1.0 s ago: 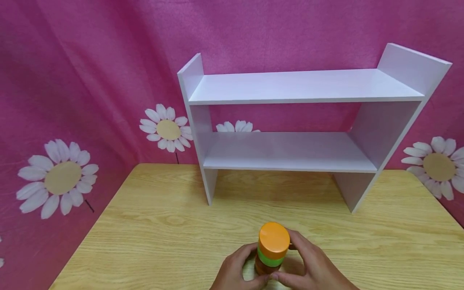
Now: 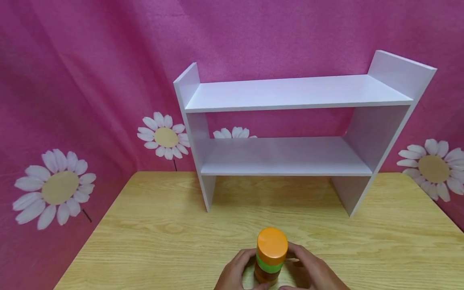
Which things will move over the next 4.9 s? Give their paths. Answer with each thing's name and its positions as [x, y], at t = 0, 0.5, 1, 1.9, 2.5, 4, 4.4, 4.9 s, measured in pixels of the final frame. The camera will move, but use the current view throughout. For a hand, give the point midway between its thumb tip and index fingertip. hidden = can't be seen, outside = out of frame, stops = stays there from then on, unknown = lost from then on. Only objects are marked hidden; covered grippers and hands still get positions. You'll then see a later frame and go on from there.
stack of orange, green and brown round toy blocks: [270, 256] [270, 256] [270, 256] [270, 256] [270, 257] [272, 254] [273, 251] [276, 240]
left hand: [268, 259] [268, 259] [268, 259] [267, 261] [267, 262] [268, 260] [270, 258] [271, 249]

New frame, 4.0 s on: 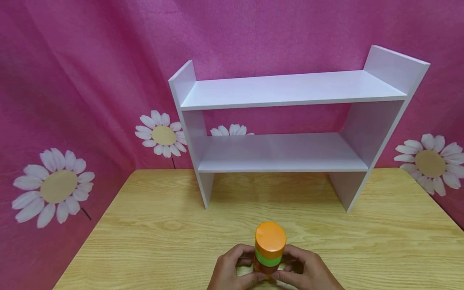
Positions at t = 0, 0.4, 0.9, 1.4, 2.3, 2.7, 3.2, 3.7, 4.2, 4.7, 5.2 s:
stack of orange, green and brown round toy blocks: [269, 250] [270, 246] [272, 236] [273, 225] [277, 205] [278, 198] [279, 188] [279, 180] [279, 169] [280, 162] [280, 155]
left hand: [265, 255] [266, 253] [268, 244] [269, 233] [272, 217] [273, 211] [275, 202] [274, 195] [275, 185] [276, 178] [275, 173]
right hand: [272, 256] [273, 255] [276, 244] [277, 234] [280, 219] [282, 213] [284, 203] [283, 196] [284, 186] [285, 180] [285, 175]

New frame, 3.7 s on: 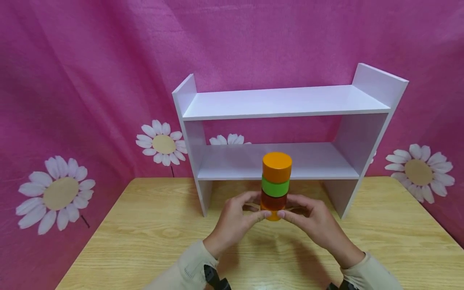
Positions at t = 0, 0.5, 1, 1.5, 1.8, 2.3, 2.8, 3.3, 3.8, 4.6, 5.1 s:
stack of orange, green and brown round toy blocks: [276, 186] [276, 175] [277, 169] [276, 162] [276, 159] [277, 154] [277, 151] [277, 149] [276, 148] [274, 146] [274, 143]
left hand: [271, 200] [271, 191] [272, 185] [272, 180] [271, 178] [271, 173] [270, 169] [271, 168] [270, 166] [269, 163] [269, 161]
right hand: [280, 202] [280, 192] [281, 186] [281, 181] [281, 179] [281, 174] [280, 170] [279, 168] [279, 167] [277, 165] [276, 162]

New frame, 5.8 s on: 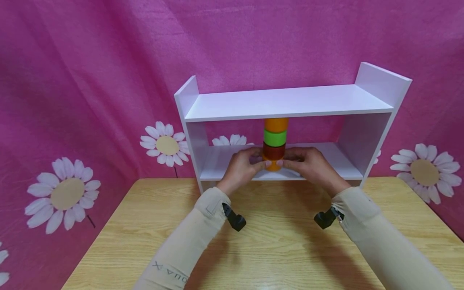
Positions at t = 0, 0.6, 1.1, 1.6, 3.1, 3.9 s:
left hand: [270, 157] [270, 155] [270, 154] [270, 153] [262, 156] [255, 163]
right hand: [278, 159] [278, 157] [278, 156] [279, 155] [288, 159] [291, 165]

